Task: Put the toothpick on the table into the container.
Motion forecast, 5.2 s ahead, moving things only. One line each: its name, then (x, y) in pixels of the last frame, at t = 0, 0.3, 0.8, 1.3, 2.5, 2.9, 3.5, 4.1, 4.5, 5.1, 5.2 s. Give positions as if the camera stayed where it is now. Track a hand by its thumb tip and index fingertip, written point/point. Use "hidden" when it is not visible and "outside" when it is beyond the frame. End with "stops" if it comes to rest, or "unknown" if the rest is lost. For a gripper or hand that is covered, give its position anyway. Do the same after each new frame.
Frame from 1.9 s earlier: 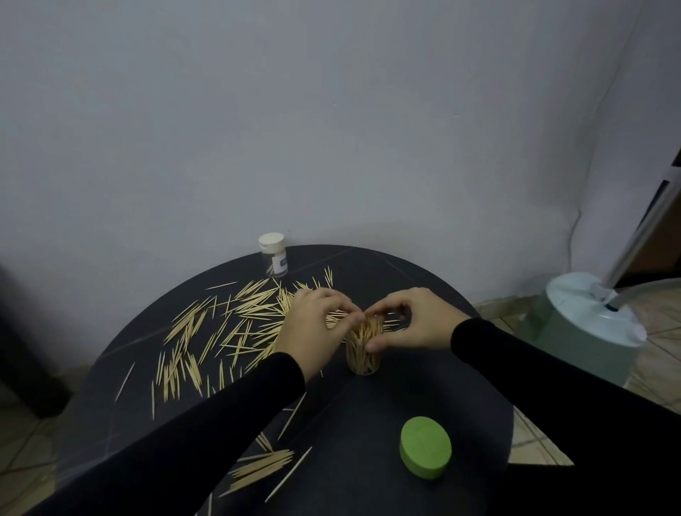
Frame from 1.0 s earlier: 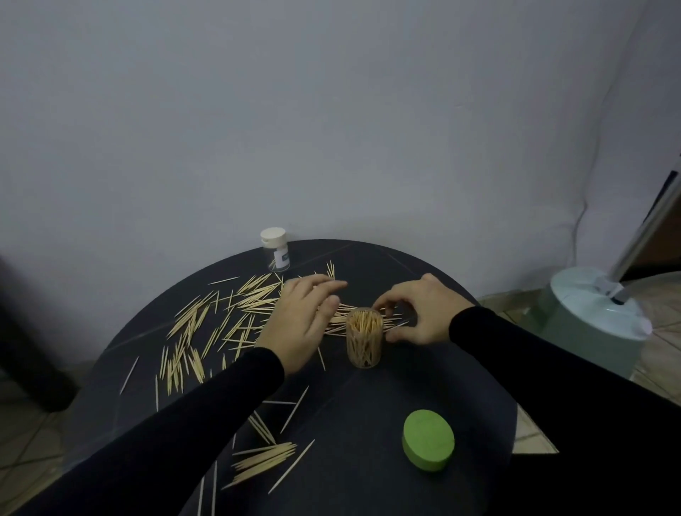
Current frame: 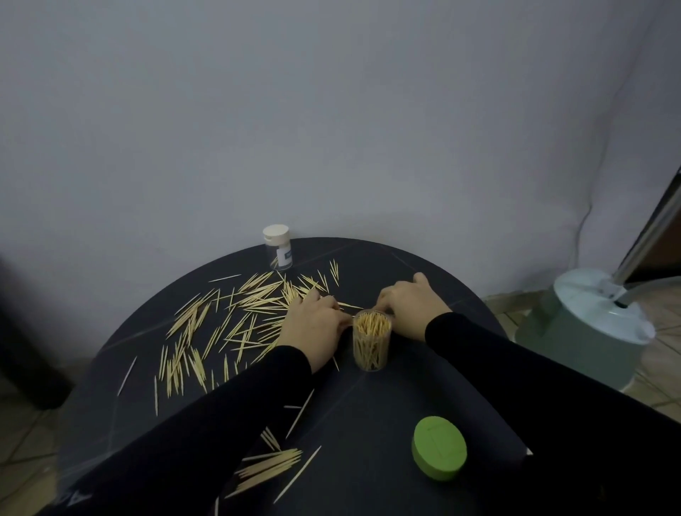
small bunch of toothpicks: (347, 320) (344, 322) (338, 312) (346, 268) (362, 297) (369, 297) hidden hidden hidden hidden hidden
small bunch of toothpicks: hidden hidden (383, 313) (382, 273) (380, 318) hidden hidden hidden hidden hidden hidden
left hand: (351, 316)/(360, 306) (345, 317)/(345, 313) (337, 303)/(336, 300) (343, 268)/(349, 261) (361, 296)/(365, 292) (368, 298)/(373, 292) (393, 344)/(393, 305) (394, 339)/(396, 308) (360, 296)/(367, 281) (347, 322)/(350, 312) (347, 321)/(347, 313)
right hand: (370, 312)/(367, 312) (377, 309)/(374, 311) (383, 308)/(382, 308) (375, 277)/(371, 273) (380, 316)/(372, 303) (382, 343)/(371, 315) (384, 344)/(373, 320) (384, 344)/(372, 319) (390, 340)/(379, 316) (376, 316)/(369, 315) (376, 317)/(370, 312)

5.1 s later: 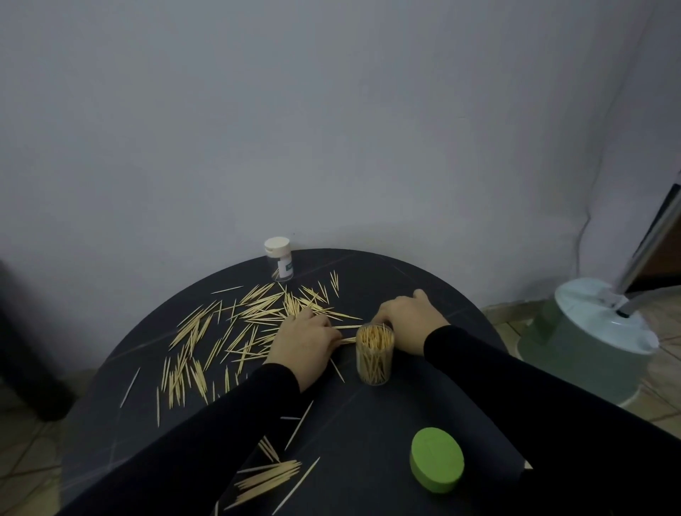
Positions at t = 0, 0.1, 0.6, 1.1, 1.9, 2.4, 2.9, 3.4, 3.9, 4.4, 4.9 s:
clear toothpick container: (375, 355) (375, 355) (375, 355) (375, 355) (373, 355) (373, 355) (368, 356) (367, 357) (365, 358) (365, 366) (363, 358)
small bunch of toothpicks: (344, 340) (343, 341) (347, 305) (368, 297) (372, 311) (367, 326) (368, 325) (384, 323) (381, 323) (382, 318) hidden
left hand: (346, 334)/(349, 323) (346, 333)/(346, 324) (340, 310)/(343, 308) (365, 303)/(369, 295) (370, 319)/(376, 317) (354, 322)/(337, 329) (374, 320)/(368, 315) (380, 322)/(382, 312) (375, 308)/(382, 295) (382, 324)/(384, 305) (362, 323)/(370, 314)
right hand: (375, 327)/(369, 326) (375, 328)/(369, 323) (385, 306)/(381, 305) (379, 326)/(380, 325) (378, 355)/(370, 325) (378, 355)/(369, 326) (374, 356)/(366, 326) (372, 356)/(368, 334) (371, 358)/(366, 335) (370, 360)/(366, 339) (369, 357)/(359, 328)

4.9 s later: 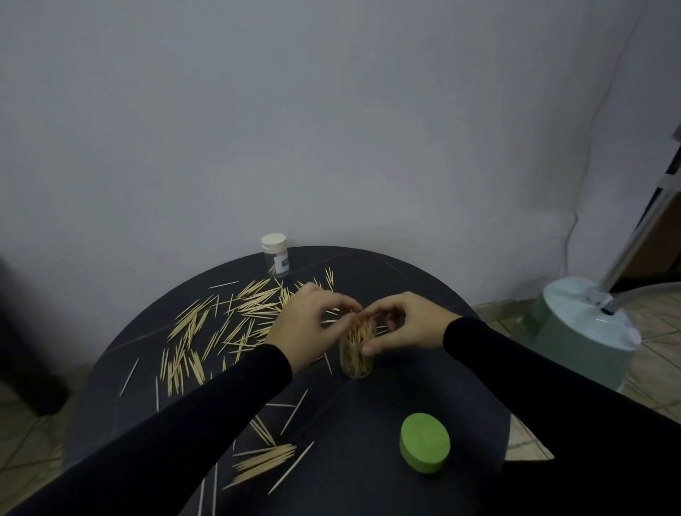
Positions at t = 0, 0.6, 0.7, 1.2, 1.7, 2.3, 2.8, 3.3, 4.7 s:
small bunch of toothpicks: hidden hidden hidden hidden hidden (332, 327) (332, 326) (326, 291) hidden
small bunch of toothpicks: hidden hidden hidden hidden hidden hidden (350, 320) (362, 287) hidden
left hand: (356, 315)/(364, 307) (360, 351)/(364, 318) (361, 345)/(367, 312) (357, 326)/(361, 307) (323, 333)/(336, 313) (328, 323)/(333, 314) (330, 317)/(329, 314) (326, 293)/(327, 291) (349, 310)/(358, 298)
right hand: (362, 347)/(353, 320) (363, 347)/(355, 320) (363, 347)/(355, 320) (370, 355)/(358, 322) (369, 327)/(367, 319) (356, 321)/(351, 318) (359, 325)/(359, 319) (363, 290)/(361, 291) (362, 346)/(354, 317)

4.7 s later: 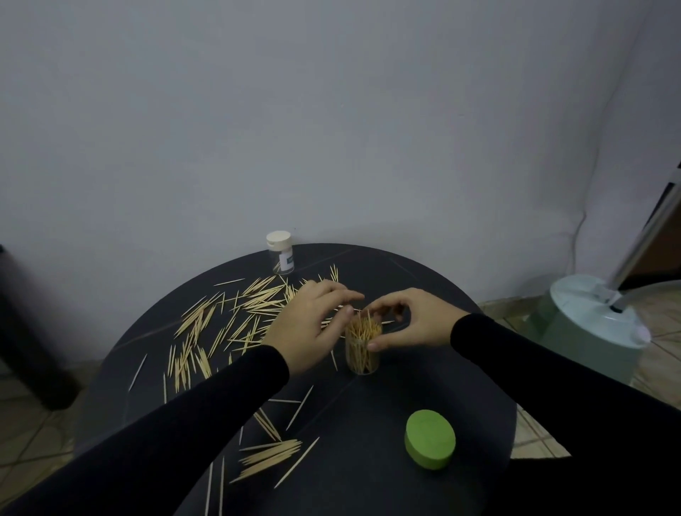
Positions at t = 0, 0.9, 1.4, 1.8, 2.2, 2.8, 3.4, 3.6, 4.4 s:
small bunch of toothpicks: hidden hidden hidden hidden (315, 309) (318, 316) (331, 270) (348, 275) hidden
small bunch of toothpicks: hidden hidden hidden hidden (333, 312) (345, 313) (371, 276) (378, 282) (373, 318)
left hand: (354, 307)/(363, 295) (346, 299)/(356, 284) (335, 336)/(340, 329) (315, 310)/(316, 301) (316, 306)/(316, 301) (316, 311)/(314, 310) (332, 276)/(333, 275) (353, 286)/(356, 284) (362, 309)/(365, 285)
right hand: (366, 342)/(359, 314) (382, 332)/(359, 313) (355, 311)/(349, 311) (323, 317)/(326, 295) (337, 304)/(338, 301) (350, 307)/(346, 304) (367, 287)/(368, 286) (370, 299)/(372, 297) (370, 345)/(366, 319)

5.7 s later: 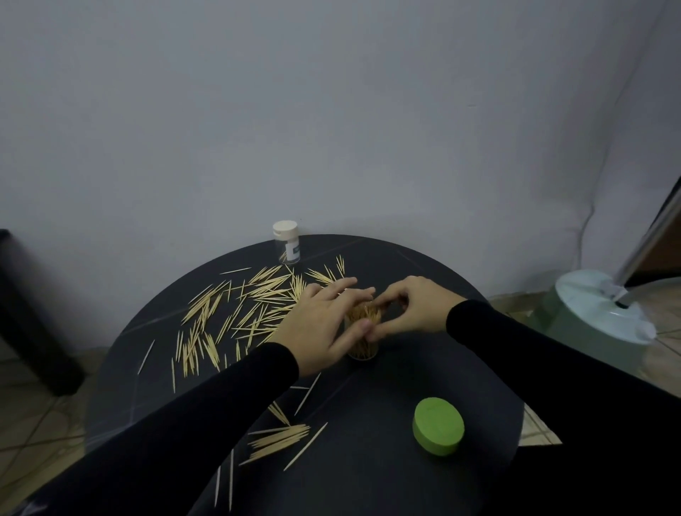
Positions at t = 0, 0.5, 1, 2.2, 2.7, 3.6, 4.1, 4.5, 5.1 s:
small bunch of toothpicks: hidden hidden hidden hidden (339, 317) (337, 289) (336, 271) (357, 297) (352, 271)
left hand: (370, 318)/(373, 290) (369, 317)/(369, 277) (369, 327)/(375, 298) (339, 281)/(342, 268) (337, 309)/(336, 308) (333, 298)/(328, 301) (336, 262)/(338, 260) (358, 285)/(361, 285) (353, 266)/(356, 250)
right hand: (363, 331)/(363, 313) (361, 323)/(366, 306) (362, 317)/(371, 301) (373, 330)/(374, 297) (372, 305)/(377, 310) (372, 300)/(374, 298) (373, 273)/(372, 271) (369, 269)/(366, 265) (353, 278)/(347, 272)

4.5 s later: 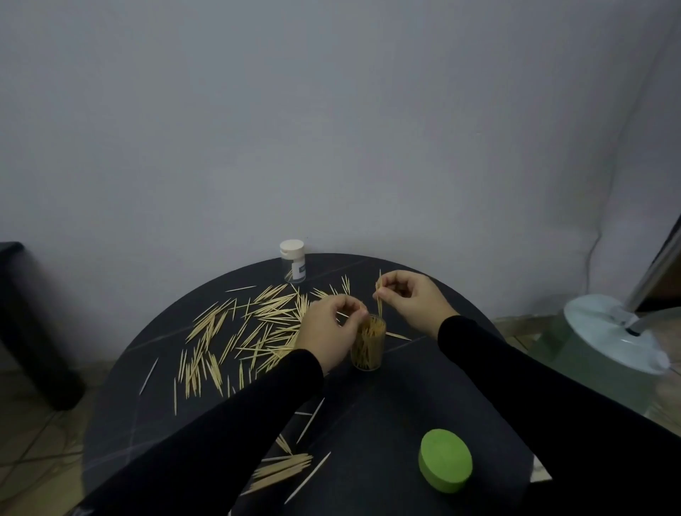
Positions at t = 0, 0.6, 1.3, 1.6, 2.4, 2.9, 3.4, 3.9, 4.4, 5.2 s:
small bunch of toothpicks: (363, 320) (359, 295) (366, 313) hidden hidden hidden hidden hidden hidden hidden
left hand: (364, 308)/(368, 309) (360, 289)/(363, 273) (362, 302)/(367, 296) (359, 304)/(362, 277) (366, 321)/(364, 318) (365, 311)/(370, 304) (360, 310)/(364, 310) (334, 299)/(347, 290) (336, 334)/(329, 323) (330, 321)/(321, 322)
right hand: (375, 292)/(372, 288) (360, 301)/(353, 295) (357, 338)/(360, 293) (360, 346)/(360, 304) (362, 341)/(363, 313) (358, 350)/(355, 325) (351, 349)/(350, 319) (357, 356)/(352, 310) (375, 327)/(375, 326) (364, 329)/(362, 314)

